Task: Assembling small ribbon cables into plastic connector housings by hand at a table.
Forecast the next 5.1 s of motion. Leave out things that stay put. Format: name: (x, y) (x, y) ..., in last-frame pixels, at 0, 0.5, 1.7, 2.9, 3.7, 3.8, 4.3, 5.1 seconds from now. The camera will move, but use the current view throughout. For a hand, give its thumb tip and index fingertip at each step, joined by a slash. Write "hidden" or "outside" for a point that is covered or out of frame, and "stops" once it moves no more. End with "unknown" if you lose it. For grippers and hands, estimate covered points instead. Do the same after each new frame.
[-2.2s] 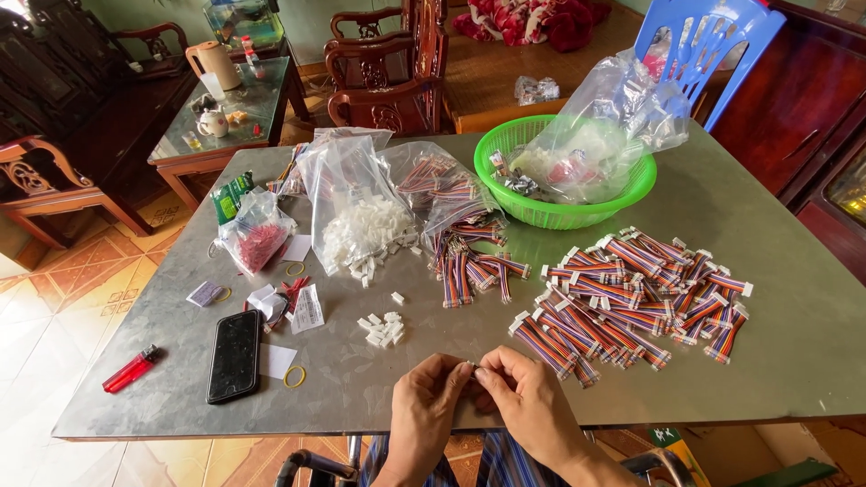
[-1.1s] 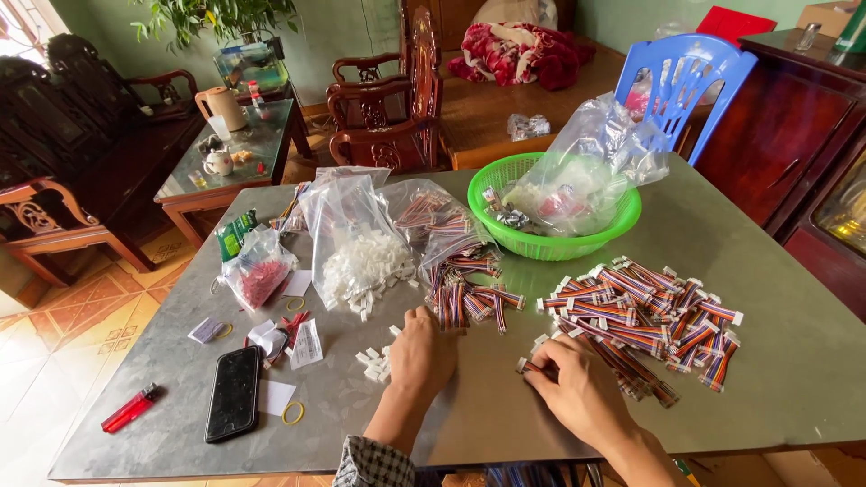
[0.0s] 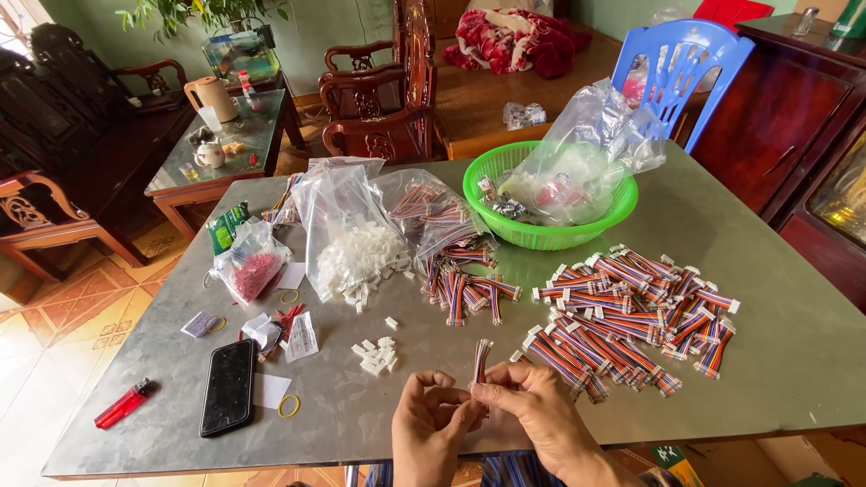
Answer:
striped ribbon cable: (480, 371) (479, 407) (463, 399) (474, 390) (475, 395) (475, 395) (474, 405) (476, 395)
small white connector housing: hidden hidden hidden (454, 381) (460, 390) stops
left hand: (476, 401)/(451, 388) (470, 419)/(459, 400) (460, 381)/(452, 402) (448, 382)/(454, 374) (455, 388)/(463, 380) (456, 388)/(463, 383) (456, 404)/(463, 388) (461, 394)/(468, 383)
right hand: (471, 392)/(473, 389) (467, 398)/(469, 403) (465, 398)/(454, 397) (474, 391)/(470, 400) (475, 395)/(483, 414) (474, 395)/(482, 418) (475, 403)/(476, 419) (476, 395)/(476, 411)

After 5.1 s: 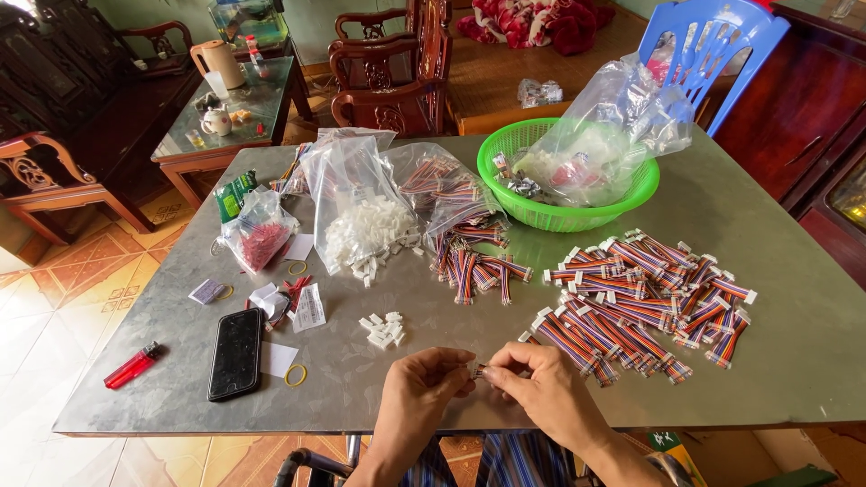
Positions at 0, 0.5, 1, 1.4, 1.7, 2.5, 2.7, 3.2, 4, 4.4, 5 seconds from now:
striped ribbon cable: (487, 373) (487, 373) (488, 375) (491, 375) (490, 374) (482, 375) (481, 373) (481, 372) (498, 362) (510, 382) (489, 367)
small white connector housing: (472, 371) (474, 370) (476, 372) (475, 371) (474, 370) (472, 371) (472, 369) hidden hidden (484, 359) (504, 340)
left hand: (469, 372)/(476, 361) (469, 372)/(478, 361) (470, 374)/(479, 363) (470, 373)/(479, 363) (466, 370)/(476, 362) (464, 366)/(470, 375) (464, 362)/(470, 377) (465, 359)/(470, 381) (482, 349)/(478, 372) (478, 347)/(476, 370) (473, 350)/(471, 377)

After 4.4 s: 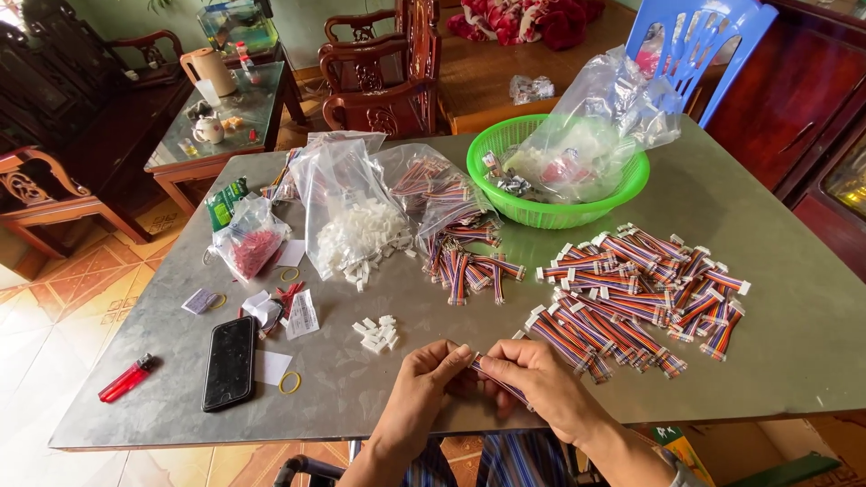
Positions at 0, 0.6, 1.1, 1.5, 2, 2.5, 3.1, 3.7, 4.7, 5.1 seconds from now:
striped ribbon cable: (501, 381) (480, 367) (535, 338) (533, 339) (541, 344) stops
striped ribbon cable: (457, 280) (457, 280) (457, 280) (452, 279) (481, 338) (486, 375) (486, 414) (474, 368) stops
small white connector housing: (475, 358) (496, 339) (511, 324) stops
left hand: (469, 347)/(468, 371) (465, 350)/(463, 377) (470, 290)/(447, 293) (442, 301)/(439, 305) (482, 365)/(466, 338) (487, 399)/(471, 361) (473, 378)/(466, 386) (449, 376)/(433, 362) (447, 366)/(445, 360) (445, 356)/(462, 342)
right hand: (479, 363)/(485, 385) (473, 369)/(482, 396) (514, 337)/(523, 356) (515, 336)/(525, 350) (476, 363)/(474, 368) (477, 364)/(477, 365) (468, 397)/(471, 409) (472, 371)/(472, 389) (480, 363)/(487, 381) (476, 365)/(474, 379)

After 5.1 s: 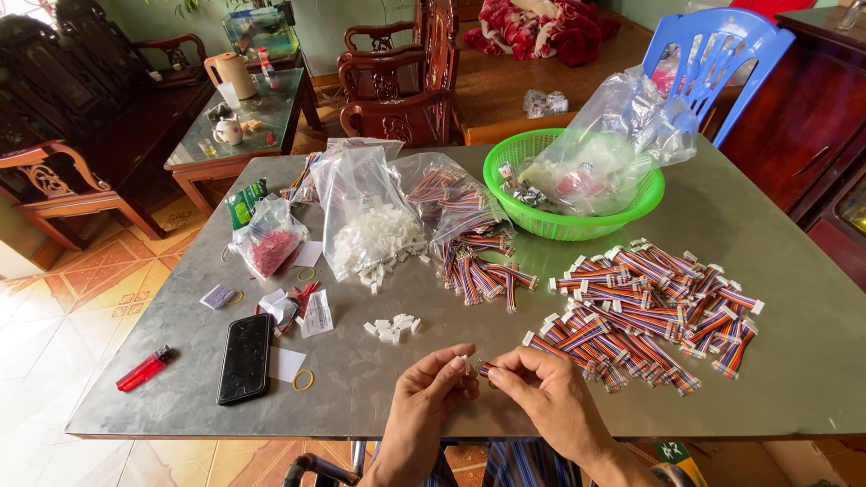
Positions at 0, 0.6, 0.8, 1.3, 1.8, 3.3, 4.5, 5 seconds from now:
striped ribbon cable: (495, 371) (496, 376) (495, 379) (494, 388) (490, 384) (495, 380) (493, 380) (501, 371)
small white connector housing: (467, 363) (475, 369) (477, 373) (478, 382) (476, 380) (479, 377) hidden hidden
left hand: (461, 361)/(477, 348) (468, 364)/(482, 357) (470, 367)/(482, 360) (471, 382)/(483, 368) (470, 382)/(480, 374) (474, 377)/(484, 369) (473, 361)/(473, 386) (483, 355)/(480, 378)
right hand: (491, 372)/(489, 386) (489, 375)/(489, 391) (489, 377)/(497, 399) (493, 384)/(493, 403) (488, 383)/(501, 399) (486, 386)/(489, 404) (481, 386)/(488, 400) (487, 374)/(495, 397)

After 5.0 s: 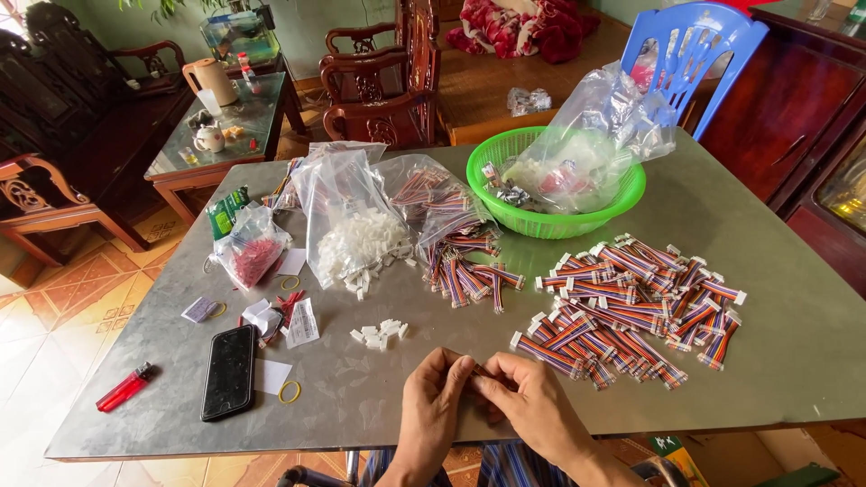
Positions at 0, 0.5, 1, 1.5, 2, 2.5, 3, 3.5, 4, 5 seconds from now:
striped ribbon cable: (487, 375) (527, 348) (527, 356) (539, 349) (537, 359) stops
striped ribbon cable: (453, 283) (453, 283) (451, 280) (451, 304) (441, 333) (457, 360) (470, 394) (470, 432) (453, 395) (476, 379)
left hand: (470, 358)/(469, 381) (480, 298)/(446, 299) (453, 301)/(430, 285) (448, 323)/(452, 329) (425, 357)/(428, 363) (458, 380)/(460, 389) (471, 413)/(473, 420) (462, 389)/(457, 395) (451, 372)/(447, 392) (427, 371)/(427, 365)
right hand: (474, 377)/(484, 400) (509, 347)/(511, 364) (506, 355)/(513, 372) (531, 332)/(541, 348) (535, 330)/(542, 336) (453, 377)/(452, 383) (461, 379)/(460, 382) (452, 403)/(447, 410) (455, 391)/(445, 391) (470, 378)/(477, 394)

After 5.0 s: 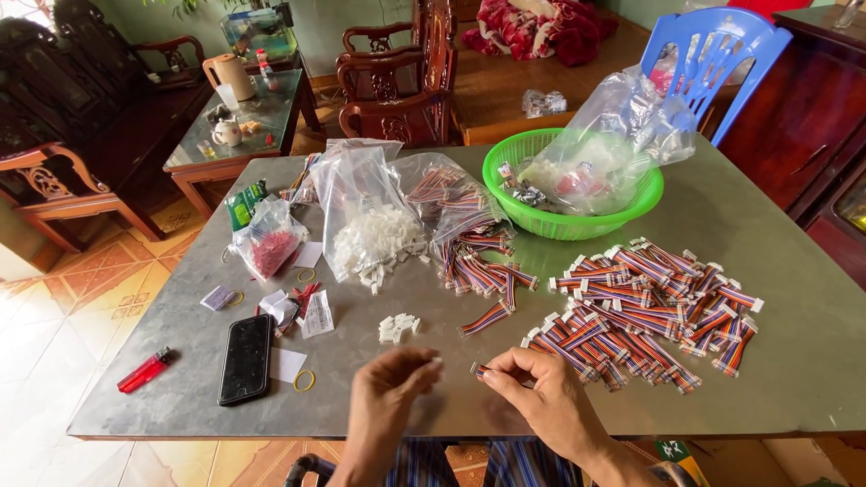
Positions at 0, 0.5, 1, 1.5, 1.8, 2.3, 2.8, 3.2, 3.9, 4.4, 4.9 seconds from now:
striped ribbon cable: (490, 375) (491, 380) (493, 382) (491, 389) (489, 382) (492, 381) (493, 381) (492, 382) (485, 383) (488, 383) (552, 351)
small white connector housing: (436, 360) (471, 372) (471, 374) (476, 382) (474, 382) (477, 378) (477, 378) (477, 378) hidden hidden (530, 345)
left hand: (440, 367)/(439, 360) (463, 368)/(472, 362) (467, 369)/(477, 365) (471, 385)/(480, 370) (467, 387)/(478, 374) (472, 383)/(482, 372) (474, 381)/(481, 371) (473, 382)/(482, 371) (472, 372)/(471, 398) (477, 372)/(477, 394) (475, 345)/(466, 319)
right hand: (482, 375)/(489, 391) (487, 380)/(485, 395) (488, 380)/(489, 396) (489, 389)/(498, 411) (491, 384)/(491, 397) (486, 382)/(493, 400) (485, 389)/(487, 405) (486, 386)/(490, 402) (478, 384)/(476, 399) (478, 388)/(481, 406) (537, 349)/(543, 348)

